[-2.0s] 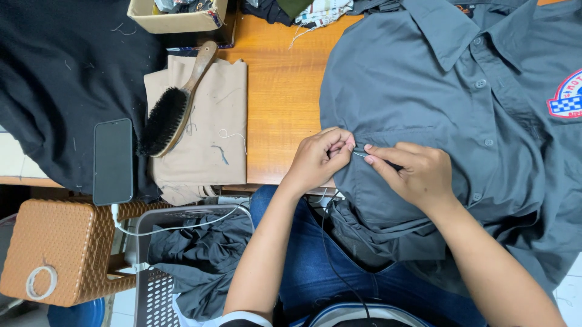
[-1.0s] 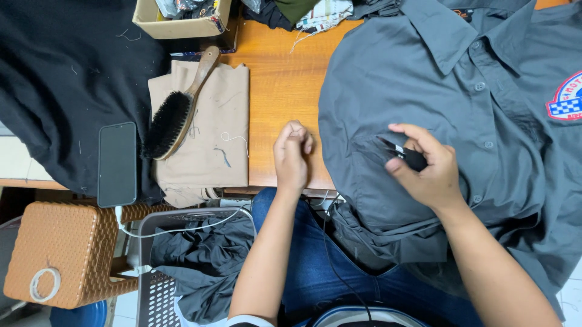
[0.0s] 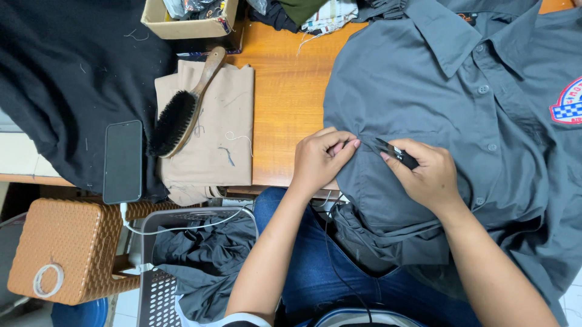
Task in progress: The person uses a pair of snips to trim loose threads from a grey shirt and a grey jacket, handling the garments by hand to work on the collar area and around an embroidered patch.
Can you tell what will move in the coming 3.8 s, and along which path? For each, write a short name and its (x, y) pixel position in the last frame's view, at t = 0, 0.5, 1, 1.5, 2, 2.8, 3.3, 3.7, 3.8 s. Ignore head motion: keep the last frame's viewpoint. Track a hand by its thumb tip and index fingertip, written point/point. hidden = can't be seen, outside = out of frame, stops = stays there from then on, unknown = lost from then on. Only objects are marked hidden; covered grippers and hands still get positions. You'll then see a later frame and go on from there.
black thread snips: (398, 153) (400, 153) (401, 152) (400, 153) (401, 153) (403, 153) (402, 158) (376, 191) (373, 194)
left hand: (355, 144)/(356, 141) (349, 141)/(351, 141) (343, 136)/(346, 146) (359, 142)/(359, 138) (360, 148)/(360, 146) (307, 127)/(316, 133) (352, 146)/(351, 146) (338, 143)/(337, 146) (328, 137)/(331, 142)
right hand: (385, 151)/(383, 148) (385, 150)/(384, 148) (385, 150)/(384, 148) (385, 150)/(385, 148) (387, 150)/(386, 148) (388, 151)/(388, 149) (386, 156)/(385, 152) (368, 187)/(366, 175) (369, 188)/(364, 173)

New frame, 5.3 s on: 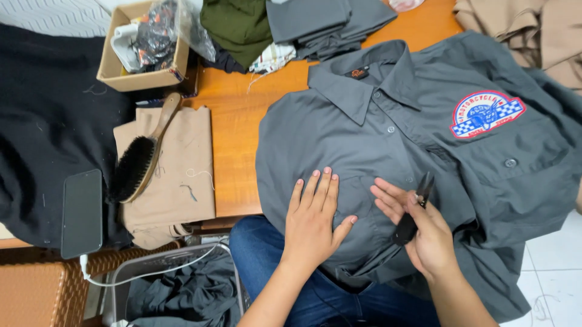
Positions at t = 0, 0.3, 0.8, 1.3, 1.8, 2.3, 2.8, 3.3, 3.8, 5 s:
black thread snips: (415, 211) (392, 185) (377, 165) (374, 167) (374, 169) (384, 165) (393, 167) (387, 173) (385, 174) (402, 160)
grey shirt with embroidered patch: (414, 165) (405, 161) (405, 161) (405, 161) (403, 160) (404, 158) (403, 160) (403, 160) (404, 161) (407, 166)
left hand: (357, 216)/(336, 176) (356, 212)/(335, 173) (351, 209)/(332, 171) (352, 207)/(333, 171) (350, 184)/(350, 169) (352, 169)/(356, 167) (351, 165)/(352, 169) (350, 165)/(351, 170) (352, 166)/(354, 170) (355, 209)/(355, 212)
right hand: (410, 194)/(402, 211) (361, 184)/(366, 176) (357, 166)/(367, 169) (355, 172)/(361, 172) (357, 169)/(367, 174) (361, 162)/(376, 170) (374, 173)/(374, 157) (368, 171)/(370, 163) (366, 172)/(369, 165) (384, 160)/(386, 150)

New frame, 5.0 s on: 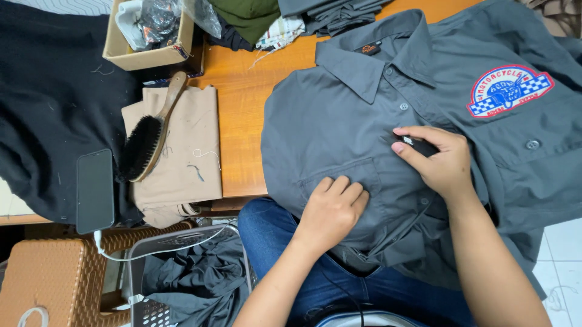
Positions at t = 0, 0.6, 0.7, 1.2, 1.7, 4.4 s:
black thread snips: (414, 144) (416, 147) (418, 146) (422, 143) (364, 241) (230, 161)
grey shirt with embroidered patch: (420, 147) (420, 147) (420, 147) (419, 174) (423, 197) (494, 298)
left hand: (362, 194)/(362, 198) (190, 226)/(220, 229) (208, 268)/(210, 190) (307, 251)/(316, 225) (351, 283)/(346, 232) (402, 221)/(442, 253)
right hand: (394, 143)/(397, 133) (396, 150)/(400, 136) (398, 149)/(403, 134) (410, 144)/(410, 137) (384, 294)/(372, 217) outside

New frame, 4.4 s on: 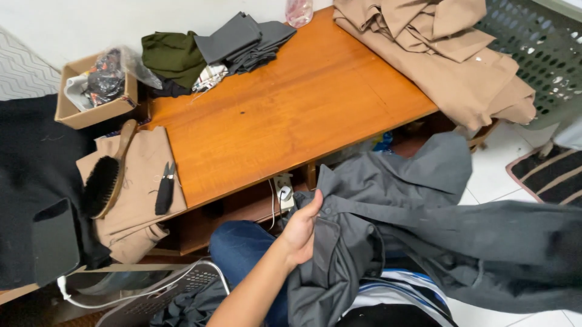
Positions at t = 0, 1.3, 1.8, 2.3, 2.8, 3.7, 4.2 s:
grey shirt with embroidered patch: (391, 218) (376, 229) stops
left hand: (319, 192)/(355, 206) (364, 247)/(361, 233) (370, 247)/(360, 227) (373, 246)/(363, 227) (371, 245)/(361, 229) (371, 243)/(363, 229) (374, 252)/(372, 235)
right hand: (547, 216)/(549, 203) (383, 250)/(383, 243) (388, 239)/(387, 236) (382, 245)/(378, 241) (376, 250)/(371, 243) (375, 254)/(374, 240) (380, 260)/(383, 247)

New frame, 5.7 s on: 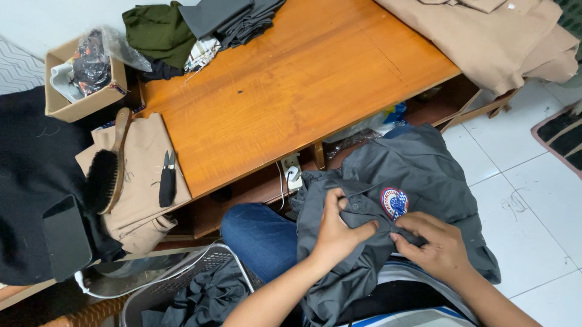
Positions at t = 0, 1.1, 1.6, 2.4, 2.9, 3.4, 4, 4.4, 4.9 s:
left hand: (377, 222)/(354, 196) (391, 234)/(393, 222) (391, 242)/(382, 245) (363, 246)/(348, 214) (384, 193)/(390, 191) (376, 187)/(381, 185) (396, 220)/(398, 210) (394, 219)/(399, 212) (393, 214)/(397, 208)
right hand: (395, 236)/(399, 228) (408, 230)/(405, 233) (399, 236)/(405, 242) (400, 206)/(396, 205) (384, 242)/(379, 236) (412, 228)/(405, 222) (410, 221)/(409, 216) (408, 223)/(404, 222) (405, 221)/(402, 220)

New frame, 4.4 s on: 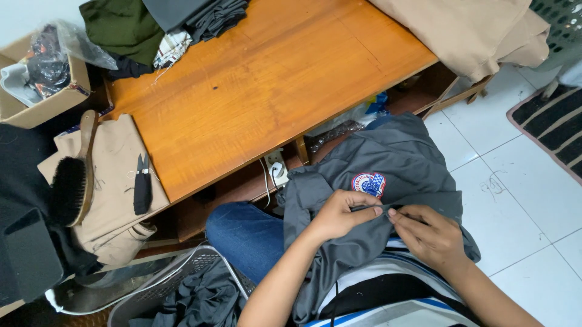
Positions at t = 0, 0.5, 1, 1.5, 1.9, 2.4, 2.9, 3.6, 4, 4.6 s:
grey shirt with embroidered patch: (373, 198) (377, 198) (377, 197) (377, 197) (377, 198) (375, 199) (360, 188) (359, 193) (353, 203) (356, 208)
left hand: (380, 212)/(385, 205) (379, 207)/(382, 201) (377, 218)/(382, 210) (378, 218)/(378, 221) (377, 219)/(374, 227) (375, 228)/(383, 217) (288, 180)/(298, 173) (281, 173)/(295, 163) (242, 174)/(258, 158) (252, 177)/(267, 170)
right hand: (394, 216)/(390, 215) (391, 214)/(388, 212) (389, 215)/(384, 217) (388, 215)/(383, 208) (390, 214)/(388, 219) (394, 224)/(386, 220) (395, 219)/(394, 204) (332, 208)/(343, 196) (425, 210)/(415, 203) (444, 273)/(423, 232)

